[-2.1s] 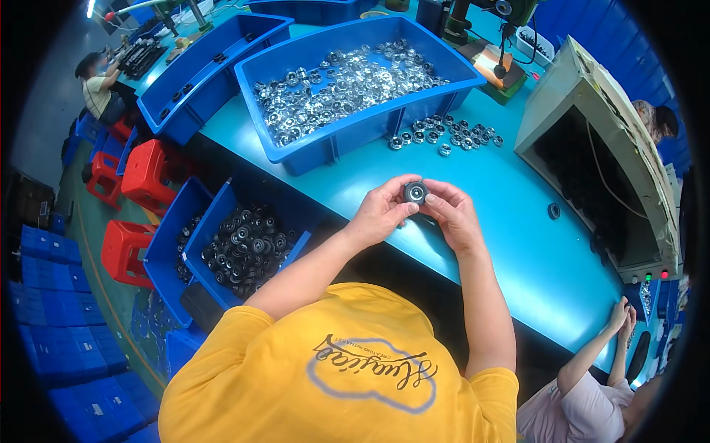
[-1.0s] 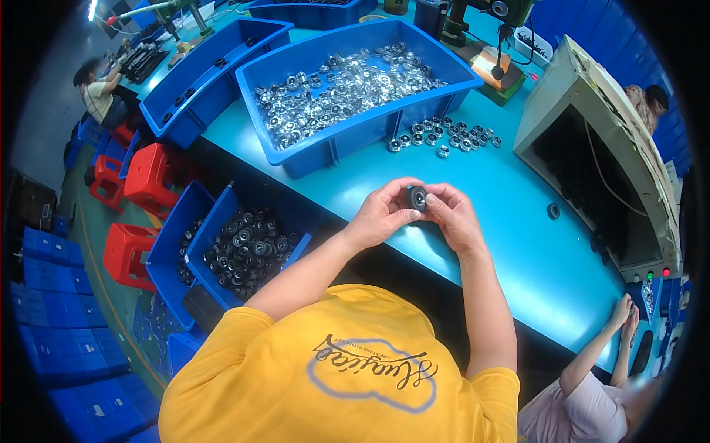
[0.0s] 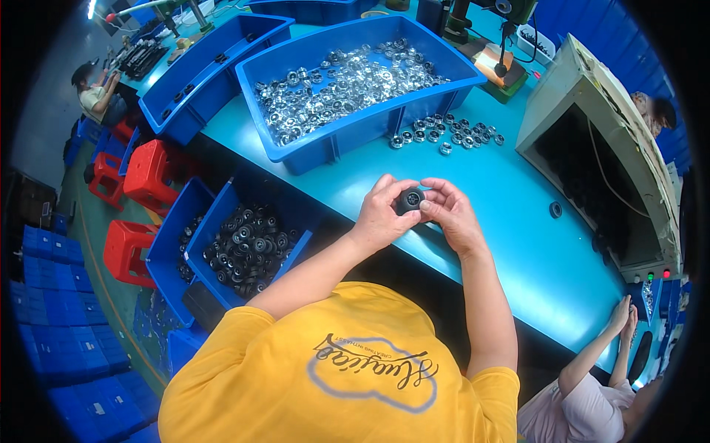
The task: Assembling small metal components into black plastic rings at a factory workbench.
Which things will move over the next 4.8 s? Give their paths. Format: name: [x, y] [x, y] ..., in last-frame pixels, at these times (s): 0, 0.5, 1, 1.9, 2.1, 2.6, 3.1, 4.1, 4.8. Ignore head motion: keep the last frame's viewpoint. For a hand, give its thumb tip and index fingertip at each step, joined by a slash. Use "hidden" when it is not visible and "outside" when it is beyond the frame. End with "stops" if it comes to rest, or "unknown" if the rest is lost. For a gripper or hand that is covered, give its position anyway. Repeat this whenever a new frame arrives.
black plastic ring: [556, 209] [556, 209] [560, 212] [407, 186] [405, 186] [405, 188] [404, 185] [406, 183] [414, 189]
shiny metal hub: [445, 148] [445, 148] [445, 148] [445, 148] [445, 148] [458, 158] [427, 188] [429, 189] [422, 192]
left hand: [419, 214]/[417, 185] [416, 212]/[414, 185] [236, 229]/[229, 214] [402, 180]/[422, 169] [397, 176]/[421, 170] [395, 173]/[421, 173] [391, 171]/[416, 172] [393, 174]/[414, 171] [407, 185]/[419, 176]
right hand: [421, 203]/[421, 185] [422, 202]/[420, 185] [552, 215]/[558, 211] [450, 174]/[456, 155] [448, 159]/[453, 140] [450, 167]/[456, 152] [426, 200]/[431, 176] [430, 198]/[433, 184] [420, 201]/[426, 187]

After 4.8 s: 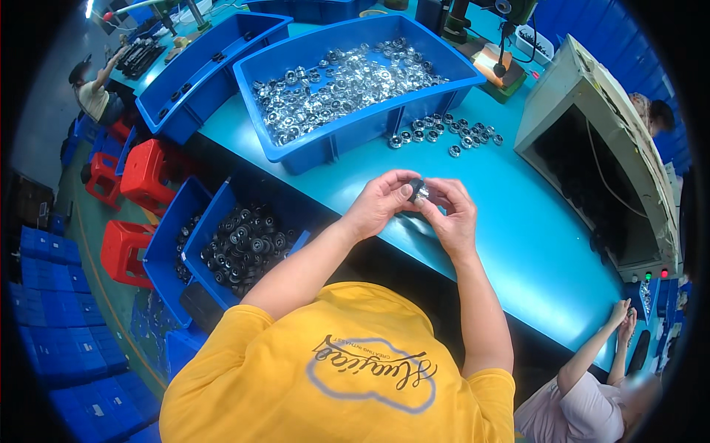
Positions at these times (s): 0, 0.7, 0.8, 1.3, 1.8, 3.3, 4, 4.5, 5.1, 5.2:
left hand: [407, 186]/[419, 177] [404, 183]/[421, 182] [404, 183]/[422, 183] [402, 184]/[421, 183] [413, 195]/[422, 184] [421, 194]/[424, 179] [413, 193]/[420, 175] [424, 213]/[428, 184] stops

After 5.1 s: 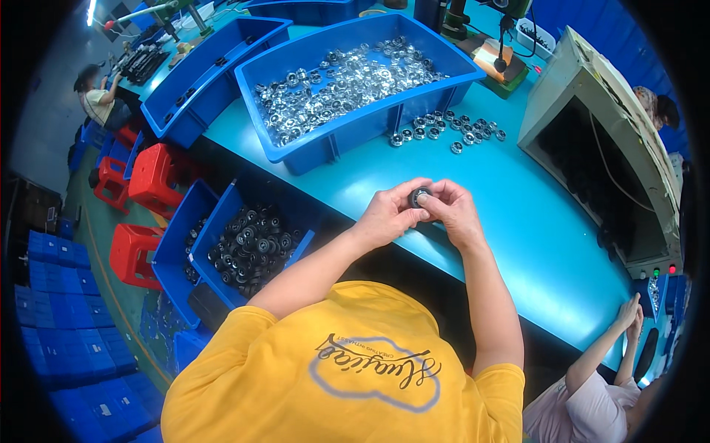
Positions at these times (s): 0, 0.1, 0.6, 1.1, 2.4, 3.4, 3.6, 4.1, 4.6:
black plastic ring: [419, 198] [420, 198] [421, 203] [417, 202] [412, 196] [415, 196] [415, 196] [414, 199] [360, 209]
shiny metal hub: [420, 198] [422, 198] hidden hidden [413, 196] [416, 196] [415, 196] [414, 199] [361, 209]
left hand: [426, 213]/[431, 183] [426, 213]/[433, 184] [423, 214]/[431, 187] [425, 214]/[431, 188] [418, 203]/[423, 185] [423, 215]/[423, 185] [422, 215]/[422, 187] [422, 216]/[422, 188] [364, 230]/[365, 198]

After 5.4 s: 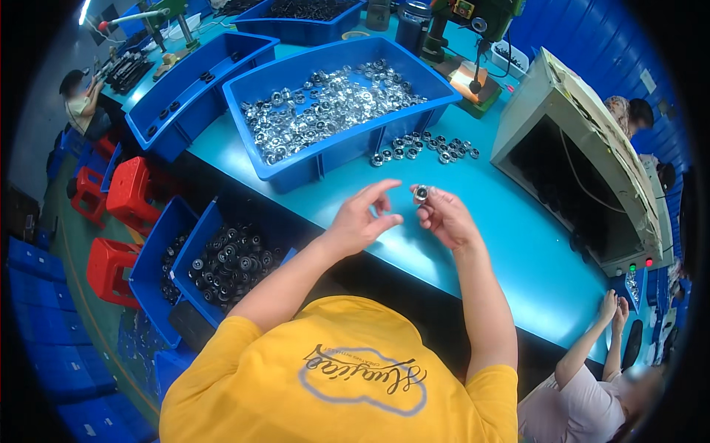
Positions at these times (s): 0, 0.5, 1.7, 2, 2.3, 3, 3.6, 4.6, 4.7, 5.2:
shiny metal hub: [420, 194] [413, 208] [413, 184] stops
black plastic ring: hidden hidden [507, 195] [503, 215] hidden hidden hidden hidden hidden hidden
handful of black plastic rings: hidden hidden hidden hidden hidden hidden hidden hidden [540, 158] [465, 178]
left hand: [393, 221]/[398, 196] [414, 221]/[417, 199] [404, 222]/[414, 198] [406, 224]/[415, 200] [405, 225]/[414, 202] [406, 227]/[414, 207] [408, 226]/[415, 211] stops
right hand: [429, 188]/[413, 192] [425, 202]/[412, 214] [518, 196]/[521, 189] [513, 198]/[518, 192] [505, 204]/[510, 195] [525, 127]/[532, 120] [525, 116]/[542, 114] [526, 132]/[539, 126] [523, 154]/[536, 150] [458, 196]/[470, 173]

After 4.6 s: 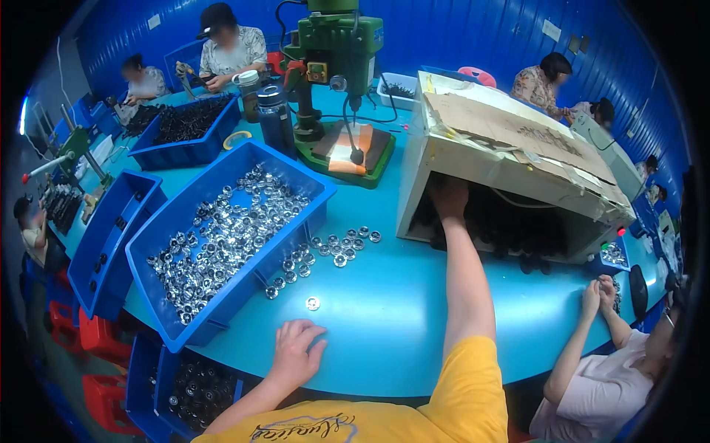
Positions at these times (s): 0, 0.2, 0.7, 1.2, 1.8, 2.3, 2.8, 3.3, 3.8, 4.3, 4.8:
handful of black plastic rings: hidden [448, 210] [362, 280] [377, 283] [356, 283] [350, 273] stops
black plastic ring: hidden hidden hidden hidden [385, 246] [392, 211] [391, 174] hidden hidden hidden hidden
right hand: [431, 175]/[443, 162] [428, 212]/[443, 199] [366, 293]/[370, 266] [452, 250]/[460, 235] [376, 295]/[377, 275] [388, 237]/[382, 212] [382, 206]/[382, 201] [388, 159]/[399, 147] [392, 129]/[400, 127] [392, 151]/[397, 153] [391, 171]/[395, 170]

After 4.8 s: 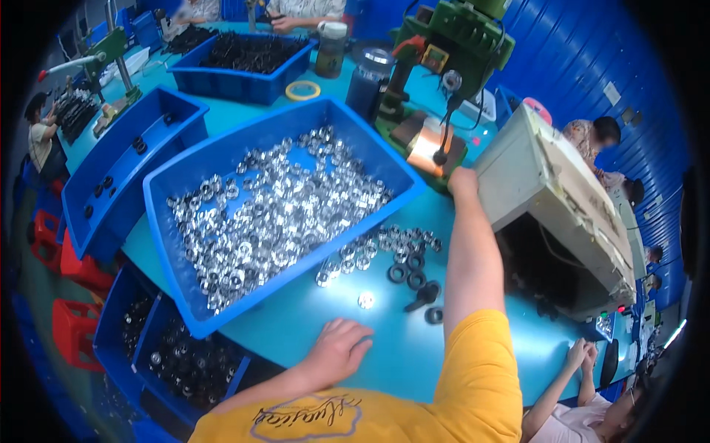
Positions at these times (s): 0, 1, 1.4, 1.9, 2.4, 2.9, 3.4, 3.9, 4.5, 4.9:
shiny metal hub: [365, 300] [365, 300] [365, 300] [365, 300] [373, 298] [398, 298] [423, 297] stops
black plastic ring: [434, 316] [394, 310] [347, 314] [343, 315] [327, 306] [327, 308] [333, 313] [342, 319] [345, 321] [347, 324]
shiny metal hub: hidden [364, 270] [364, 270] [364, 270] [364, 270] [364, 270] [366, 281] [372, 325] [372, 332] [361, 343]
left hand: [367, 345]/[369, 337] [365, 335]/[365, 310] [352, 331]/[353, 301] [344, 327]/[348, 305] [302, 300]/[343, 307] [301, 300]/[342, 310] [315, 312]/[343, 312] [353, 340]/[348, 309] [355, 344]/[354, 310] [355, 343]/[354, 311]
right hand: [455, 179]/[458, 180] [395, 328]/[417, 295] [369, 325]/[372, 288] [427, 292]/[433, 278] [372, 301]/[373, 288] [396, 285]/[397, 271] [363, 282]/[367, 268] [369, 327]/[374, 305] [367, 333]/[369, 309] [358, 344]/[363, 322]

